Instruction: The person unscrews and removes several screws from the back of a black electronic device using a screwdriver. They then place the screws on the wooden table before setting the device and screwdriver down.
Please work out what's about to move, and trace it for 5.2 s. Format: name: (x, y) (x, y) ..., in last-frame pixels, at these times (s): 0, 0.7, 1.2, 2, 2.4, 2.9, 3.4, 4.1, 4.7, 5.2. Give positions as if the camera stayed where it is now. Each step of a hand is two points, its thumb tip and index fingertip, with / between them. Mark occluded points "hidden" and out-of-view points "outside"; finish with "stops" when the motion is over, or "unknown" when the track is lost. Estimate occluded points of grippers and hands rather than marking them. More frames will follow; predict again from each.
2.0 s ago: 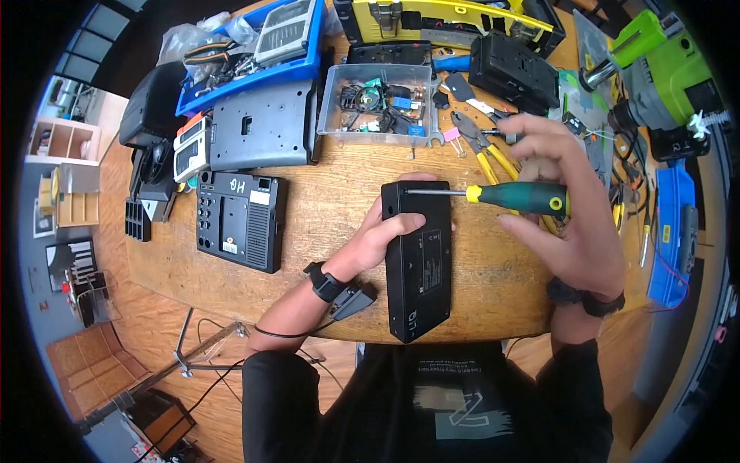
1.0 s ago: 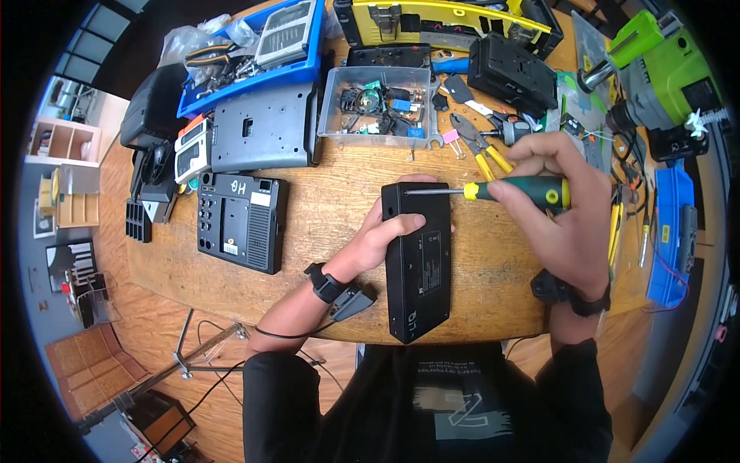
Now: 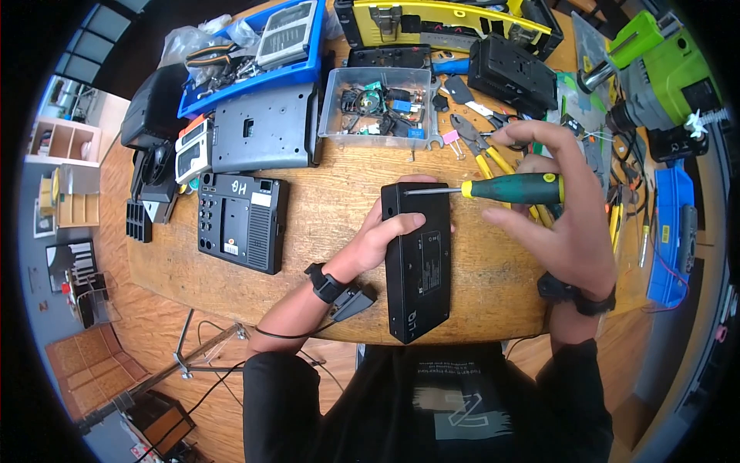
black rectangular electronic device: (417, 260) (418, 260) (419, 263) (408, 278) (407, 277) (408, 276) (407, 273) (402, 247) stops
green and yellow screwdriver: (489, 189) (487, 197) (551, 149) (430, 164) (433, 155) (441, 157) (438, 160) (476, 179) (419, 263) (459, 255)
left hand: (421, 217)/(436, 182) (422, 215)/(437, 182) (426, 220)/(440, 190) (423, 245)/(444, 214) (427, 237)/(440, 224) (426, 237)/(439, 223) (421, 232)/(436, 219) (389, 198)/(424, 181) (391, 192)/(426, 187) (392, 190)/(426, 188)
right hand: (493, 200)/(512, 153) (497, 209)/(507, 183) (533, 159)/(527, 133) (425, 174)/(417, 154) (422, 166)/(424, 152) (430, 170)/(435, 157) (427, 170)/(439, 157) (448, 190)/(458, 182) (402, 261)/(399, 251) (427, 265)/(425, 235)

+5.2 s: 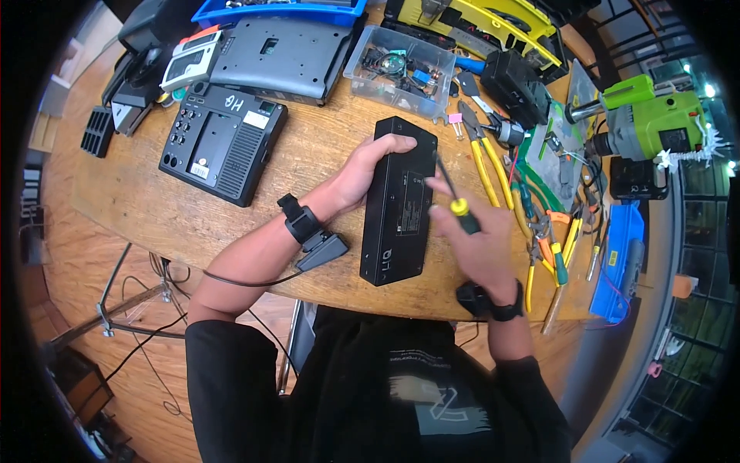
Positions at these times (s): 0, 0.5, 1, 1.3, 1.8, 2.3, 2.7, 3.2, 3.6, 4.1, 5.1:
green and yellow screwdriver: (461, 211) (484, 218) (475, 210) (476, 209) (476, 208) (474, 210) (478, 204) stops
right hand: (428, 216)/(431, 186) (501, 240)/(511, 215) (502, 229)/(510, 205) (501, 227)/(510, 204) (503, 227)/(510, 206) (506, 237)/(499, 218) (506, 226)/(505, 205) (506, 233)/(506, 213) (507, 235)/(505, 214) unknown

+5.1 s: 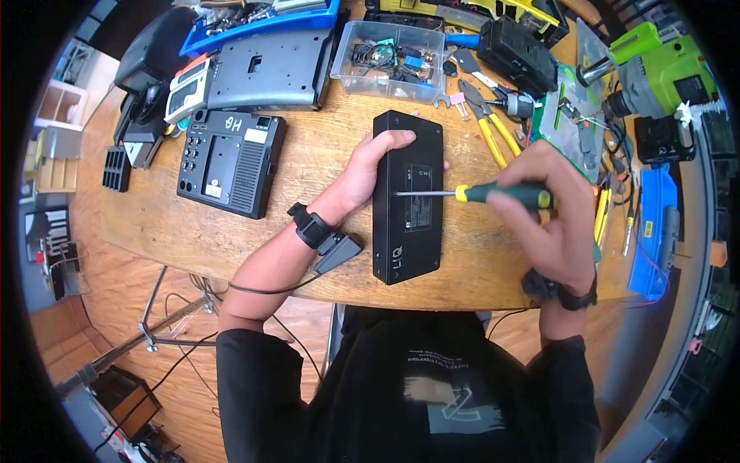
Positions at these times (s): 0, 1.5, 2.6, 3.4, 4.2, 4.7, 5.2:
black rectangular electronic device: (408, 197) (408, 202) (409, 201) (415, 195) (412, 196) (425, 185) (430, 156)
green and yellow screwdriver: (476, 193) (519, 223) (515, 207) (493, 217) (499, 214) (552, 172) (481, 210)
left hand: (406, 130)/(434, 137) (429, 139)/(428, 145) (427, 136)/(425, 144) (422, 138)/(426, 141) (425, 136)/(424, 144) (419, 107)/(439, 117) (433, 115)/(411, 60)
right hand: (488, 207)/(505, 156) (518, 226)/(535, 213) (518, 221)/(532, 200) (514, 242)/(527, 211) (510, 232)/(522, 212) (526, 188)/(526, 193) (465, 247)/(464, 186)

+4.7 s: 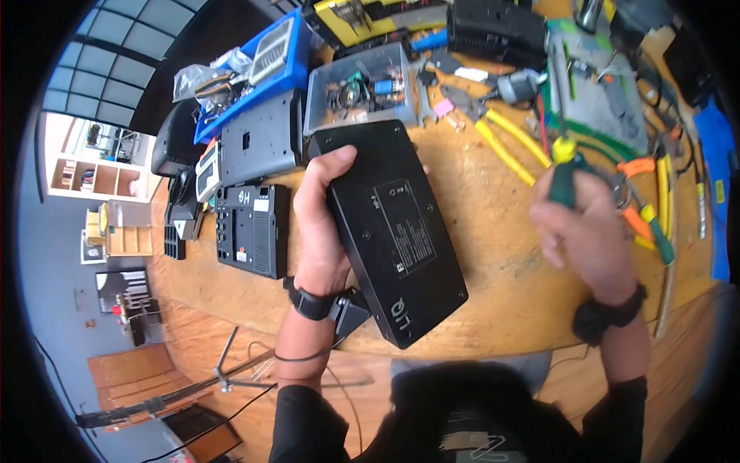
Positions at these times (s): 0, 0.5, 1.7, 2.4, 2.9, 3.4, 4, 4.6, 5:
black rectangular electronic device: (391, 228) (368, 198) (346, 162) (352, 162) (348, 166) (349, 169) stops
green and yellow screwdriver: (563, 160) (479, 239) (494, 185) (485, 211) (488, 217) (470, 212) (486, 221) (481, 225) (480, 226)
left hand: (341, 147)/(398, 142) (304, 163)/(304, 104) (355, 178)/(408, 170) (321, 200)/(394, 171) (323, 204)/(387, 172) (334, 202)/(389, 175) (328, 203)/(390, 176) (321, 201)/(390, 176) (322, 200)/(390, 175)
right hand: (528, 196)/(535, 201) (453, 294)/(460, 212) (496, 183)/(475, 197) (483, 210)/(480, 223) (482, 227)/(490, 228) (495, 223)/(478, 205) (512, 218)/(498, 210) (510, 227)/(493, 214) (508, 228)/(491, 215)

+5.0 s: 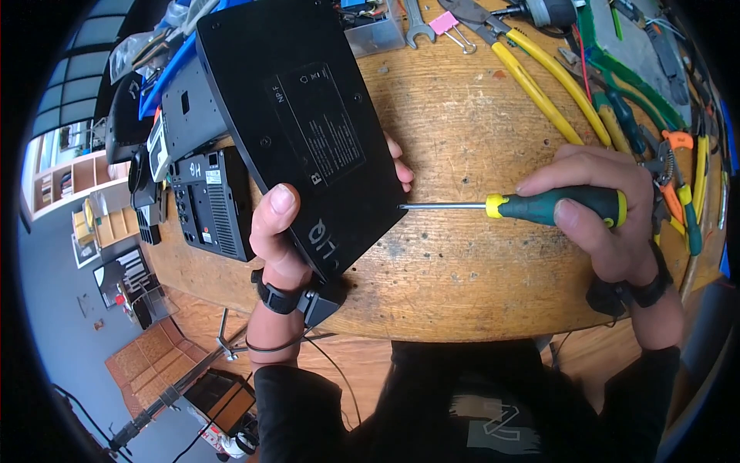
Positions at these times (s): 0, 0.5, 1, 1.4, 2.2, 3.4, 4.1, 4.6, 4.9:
green and yellow screwdriver: (513, 206) (507, 222) (504, 234) (507, 228) (500, 216) (507, 236) (507, 230) stops
left hand: (258, 191)/(369, 120) (289, 194)/(374, 123) (291, 193)/(372, 127) (301, 195)/(375, 136) (299, 193)/(373, 135) (294, 205)/(376, 130) (289, 203)/(375, 128) (289, 202)/(375, 129) (294, 203)/(373, 135)
right hand: (558, 220)/(527, 187) (538, 232)/(520, 213) (530, 261)/(515, 239) (534, 234)/(537, 210) (527, 228)/(538, 162) (502, 253)/(503, 215) (507, 254)/(506, 211) stops

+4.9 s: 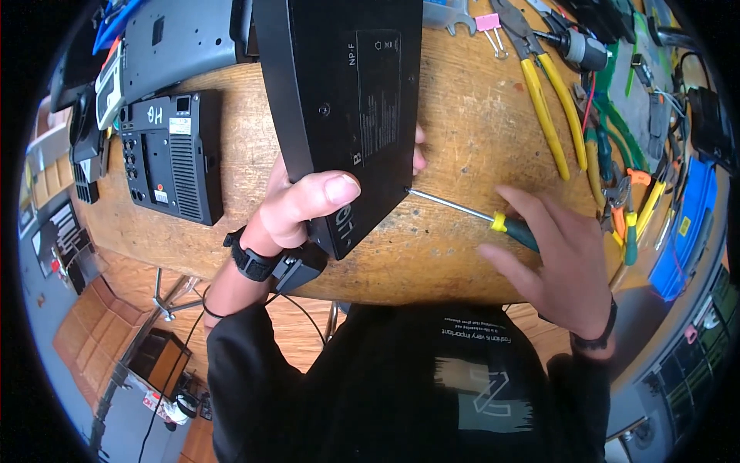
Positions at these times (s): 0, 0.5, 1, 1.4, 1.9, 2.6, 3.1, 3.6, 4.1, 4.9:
green and yellow screwdriver: (506, 226) (504, 231) (506, 219) (468, 197) (445, 196) (512, 182) (574, 209) (533, 163) (527, 144) (527, 135)
small dark screw: (407, 190) (410, 190) (416, 192) (416, 191) (408, 189) (475, 168) stops
left hand: (342, 188)/(407, 116) (346, 187)/(401, 100) (346, 187)/(406, 106) (349, 187)/(402, 110) (349, 186)/(404, 117) (343, 183)/(404, 109) (348, 182)/(405, 106) (344, 183)/(410, 130) (346, 191)/(407, 127) (342, 192)/(400, 106)
right hand: (499, 243)/(509, 209) (495, 244)/(506, 219) (491, 223)/(507, 208) (425, 203)/(447, 194) (413, 200)/(432, 185) (488, 182)/(495, 174) (578, 217)/(559, 189) (540, 166)/(510, 180) (530, 139)/(505, 167) (532, 128)/(510, 160)

